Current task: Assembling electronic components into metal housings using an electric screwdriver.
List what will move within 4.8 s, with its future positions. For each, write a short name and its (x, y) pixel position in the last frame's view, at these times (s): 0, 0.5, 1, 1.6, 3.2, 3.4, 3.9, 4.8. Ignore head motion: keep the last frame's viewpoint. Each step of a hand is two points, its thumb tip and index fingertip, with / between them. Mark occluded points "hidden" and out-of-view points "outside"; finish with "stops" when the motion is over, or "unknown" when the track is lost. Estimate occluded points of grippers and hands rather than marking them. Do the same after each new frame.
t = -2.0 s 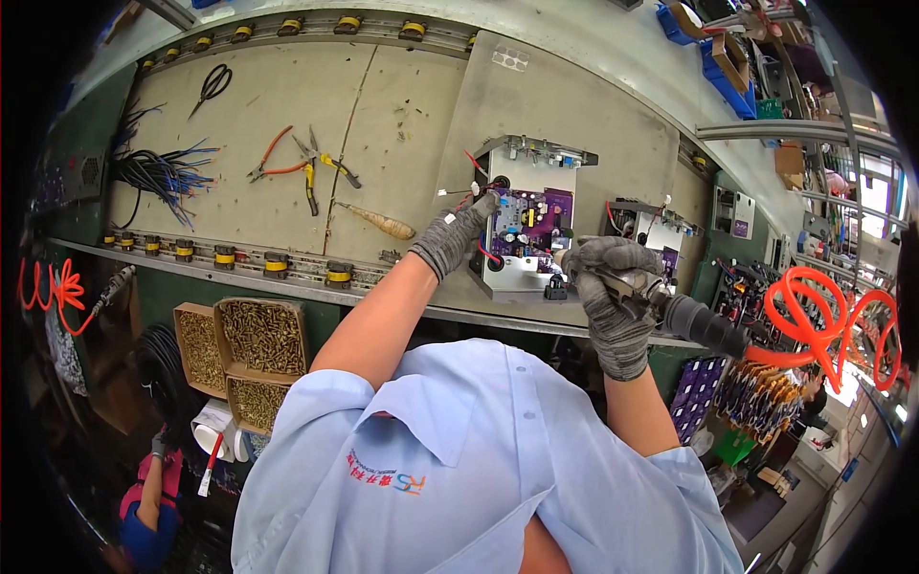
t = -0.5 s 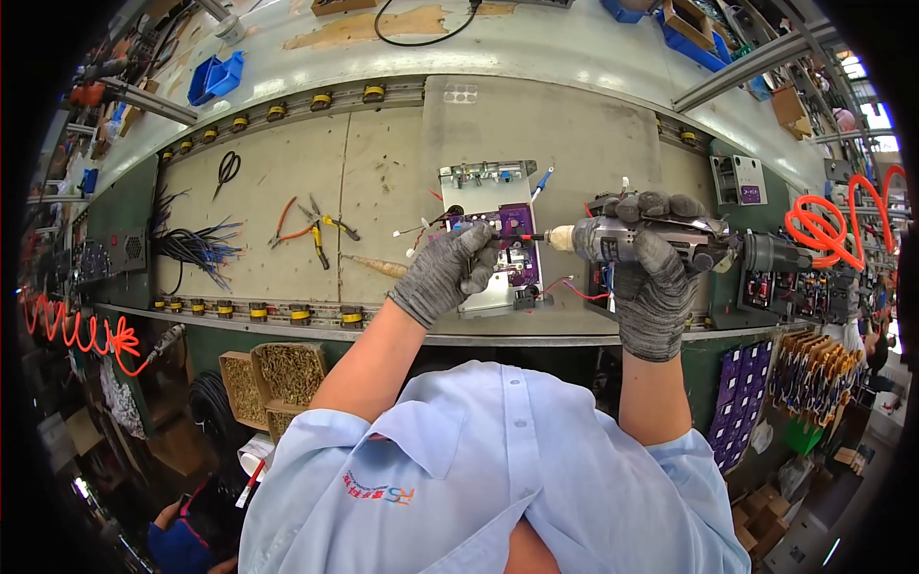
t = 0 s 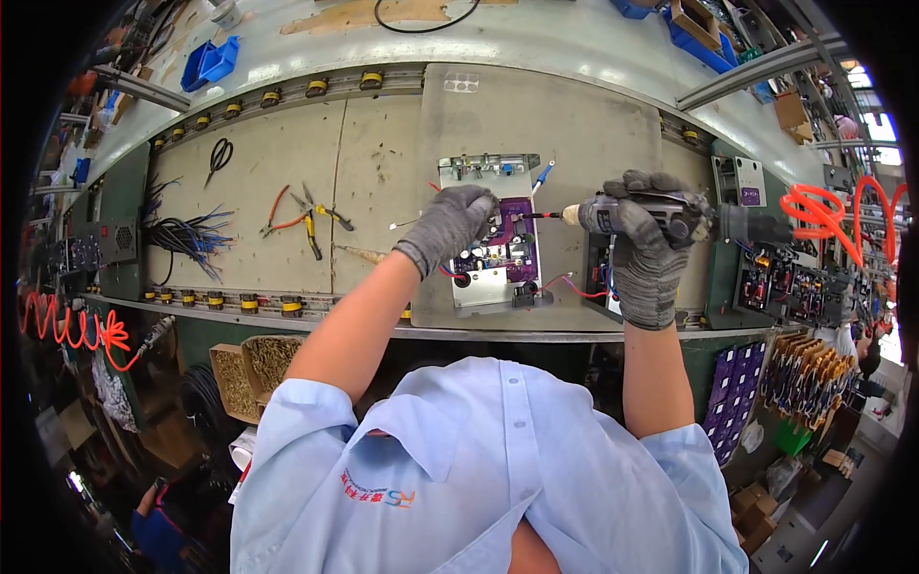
power screwdriver with orange coiled hose: (661, 218) (591, 204) (582, 193) (583, 181) (630, 233) (606, 230) (677, 242) (798, 318)
left hand: (490, 206)/(492, 207) (479, 212)/(482, 208) (479, 197)/(490, 204) (476, 236)/(477, 248) (470, 247)/(478, 259) (467, 248)/(478, 256) (482, 241)/(488, 251) (663, 247)/(656, 276)
right hand: (631, 209)/(660, 179) (539, 207)/(553, 175) (526, 204)/(533, 179) (527, 200)/(539, 168) (583, 222)/(606, 193) (546, 228)/(563, 198) (605, 237)/(635, 200) (795, 320)/(812, 295)

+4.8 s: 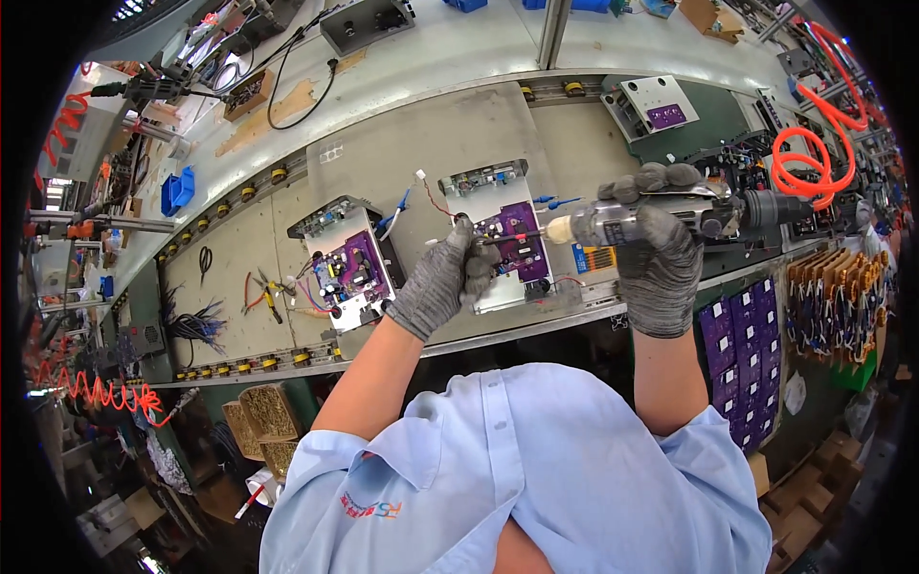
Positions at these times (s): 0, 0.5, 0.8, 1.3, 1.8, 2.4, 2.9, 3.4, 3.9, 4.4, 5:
power screwdriver with orange coiled hose: (661, 222) (659, 261) (639, 256) (597, 256) (601, 249) (605, 247) (626, 234) (606, 235) (558, 240) (544, 241) (634, 236)
left hand: (469, 223)/(488, 255) (488, 279)/(478, 260) (488, 280)/(478, 267) (492, 279)/(481, 265) (428, 232)/(478, 260) (467, 254)/(485, 270) (473, 256)/(482, 286) (471, 261)/(466, 263) (477, 266)/(475, 269) (471, 272)/(481, 266) (480, 262)/(499, 250)
right hand: (648, 228)/(675, 174) (619, 253)/(636, 228) (591, 251)/(608, 224) (542, 260)/(554, 234) (546, 266)/(566, 213) (554, 266)/(579, 208) (607, 248)/(637, 186) (561, 240)/(574, 203) (508, 251)/(515, 228) (497, 254)/(502, 227) (600, 242)/(631, 192)

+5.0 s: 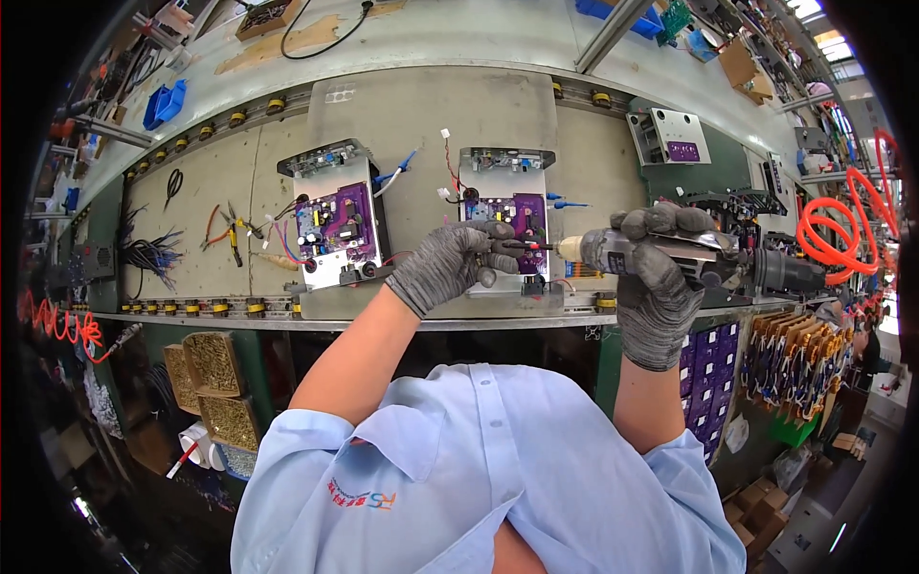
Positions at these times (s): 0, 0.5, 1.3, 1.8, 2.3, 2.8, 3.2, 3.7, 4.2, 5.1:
power screwdriver with orange coiled hose: (678, 258) (691, 256) (693, 240) (689, 231) (626, 193) (617, 186) (626, 231) (668, 249) (671, 256) (688, 256)
left hand: (486, 243)/(507, 235) (506, 238)/(516, 253) (504, 214)/(507, 242) (520, 209)/(520, 227) (481, 244)/(487, 240) (469, 217)/(492, 239) (464, 212)/(493, 235) (478, 230)/(490, 250) (483, 222)/(498, 246) (505, 217)/(508, 253)
right hand: (645, 255)/(685, 217) (654, 251)/(684, 214) (662, 250)/(704, 205) (648, 219)/(684, 187) (577, 187)/(595, 161) (558, 187)/(572, 159) (571, 243)/(601, 193) (615, 247)/(653, 200) (617, 266)/(665, 210) (669, 259)/(704, 213)

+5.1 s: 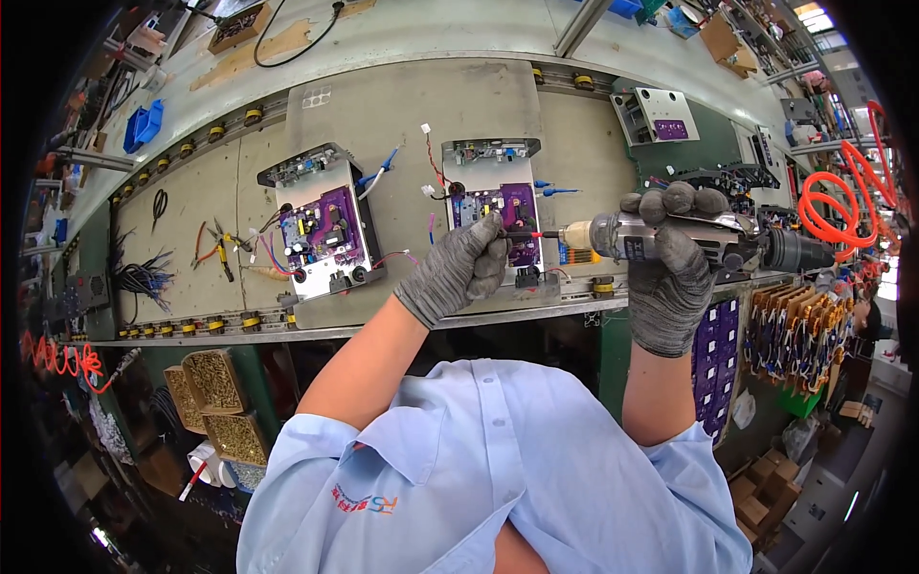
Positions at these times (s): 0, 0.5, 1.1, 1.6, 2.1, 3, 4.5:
power screwdriver with orange coiled hose: (686, 241) (650, 206) (617, 198) (694, 249) (685, 335) (684, 175) (597, 137)
gray pallet board: (416, 184) (416, 184) (416, 184) (419, 186) (425, 182) (283, 175) (191, 208)
silver chassis with purple circuit board: (319, 225) (319, 225) (319, 225) (320, 227) (333, 241) (327, 206) (172, 265)
silver chassis with purple circuit board: (494, 215) (494, 215) (494, 215) (503, 227) (522, 237) (200, 246) (110, 275)
left hand: (494, 211)/(500, 247) (430, 272)/(432, 305) (464, 303)/(465, 320) (609, 295)/(604, 291) (594, 281)/(591, 277) (455, 232)/(439, 235) (265, 276)/(252, 287)
right hand: (667, 246)/(701, 195) (608, 198)/(628, 171) (554, 206)/(568, 176) (646, 248)/(683, 226) (650, 332)/(678, 305) (674, 184)/(675, 161) (577, 153)/(577, 132)

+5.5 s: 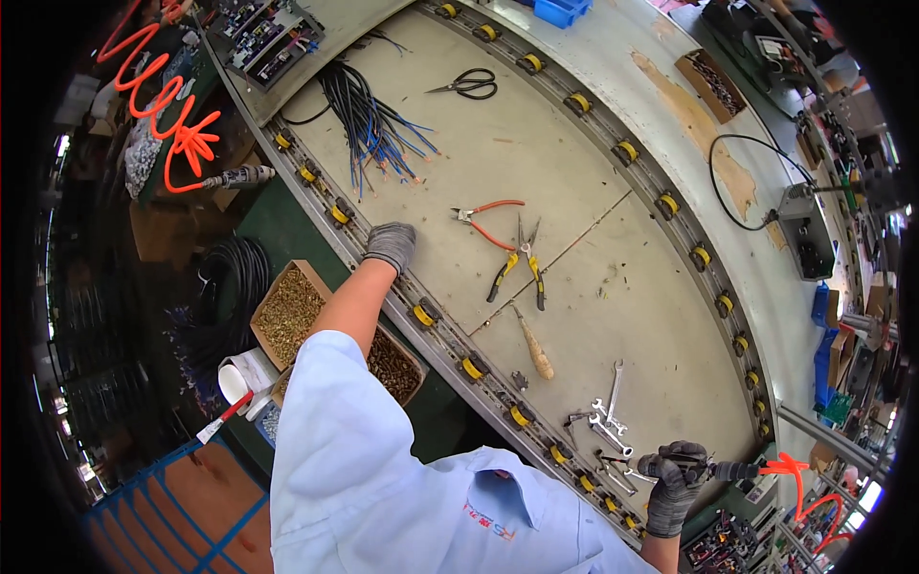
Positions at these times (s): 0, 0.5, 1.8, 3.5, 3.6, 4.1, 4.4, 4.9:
power screwdriver with orange coiled hose: (689, 468) (677, 508) outside (610, 564) (610, 556) (609, 561) outside outside
dark green pallet board: (707, 512) (707, 512) (707, 512) (715, 524) (719, 516) (707, 520) (707, 497) (668, 485)
black chassis with copper coil: (667, 534) (667, 534) (667, 534) (708, 562) (708, 554) (698, 540) (685, 518) (684, 561)
black chassis with copper coil: (691, 557) (691, 557) (691, 557) (726, 563) (733, 554) (718, 544) (712, 526) (710, 508)
silver housing cover with purple panel: (745, 452) (745, 452) (745, 452) (755, 477) (758, 469) (752, 462) (746, 441) (728, 411)
left hand: (404, 242)/(402, 243) (484, 285)/(486, 293) (651, 464)/(654, 453) (671, 529)/(663, 524) (673, 525)/(665, 520) (658, 516)/(654, 513) (636, 493)/(629, 492) (512, 533)/(517, 519)
right hand: (665, 463)/(685, 450) (658, 514)/(675, 501) outside (597, 558)/(607, 557) (595, 554)/(603, 551) (595, 565)/(604, 568) outside outside/(652, 566)

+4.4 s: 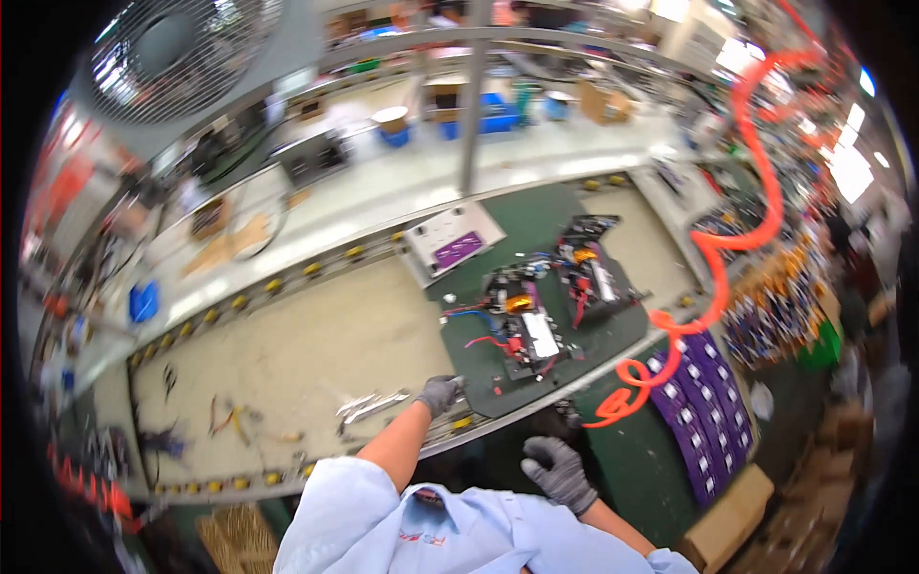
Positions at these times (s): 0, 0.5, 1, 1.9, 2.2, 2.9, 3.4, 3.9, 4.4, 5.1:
dark green pallet board: (524, 287) (473, 339) stops
black chassis with copper coil: (523, 323) (470, 360) (383, 394) (391, 396) stops
black chassis with copper coil: (592, 273) (578, 272) (578, 272) (530, 329) (528, 354) stops
silver housing cover with purple panel: (452, 240) (363, 278) (363, 278) (363, 278) (363, 278) (363, 278) (363, 278) (363, 278) (359, 291) (332, 365)
left hand: (464, 377)/(461, 384) (368, 514)/(367, 502) outside (344, 447)/(354, 437) (381, 377)/(376, 372) (358, 380)/(366, 378) (339, 390)/(347, 385) (305, 330)/(296, 326) (368, 284)/(361, 269) (291, 358)/(307, 355)
right hand: (526, 462)/(533, 442) (503, 420)/(487, 397) (417, 445)/(411, 427) (570, 407)/(556, 393) (421, 473)/(411, 437) (391, 476)/(399, 471) (381, 477)/(392, 472) (433, 425)/(446, 421) (438, 450)/(442, 431) (402, 431)/(401, 402)

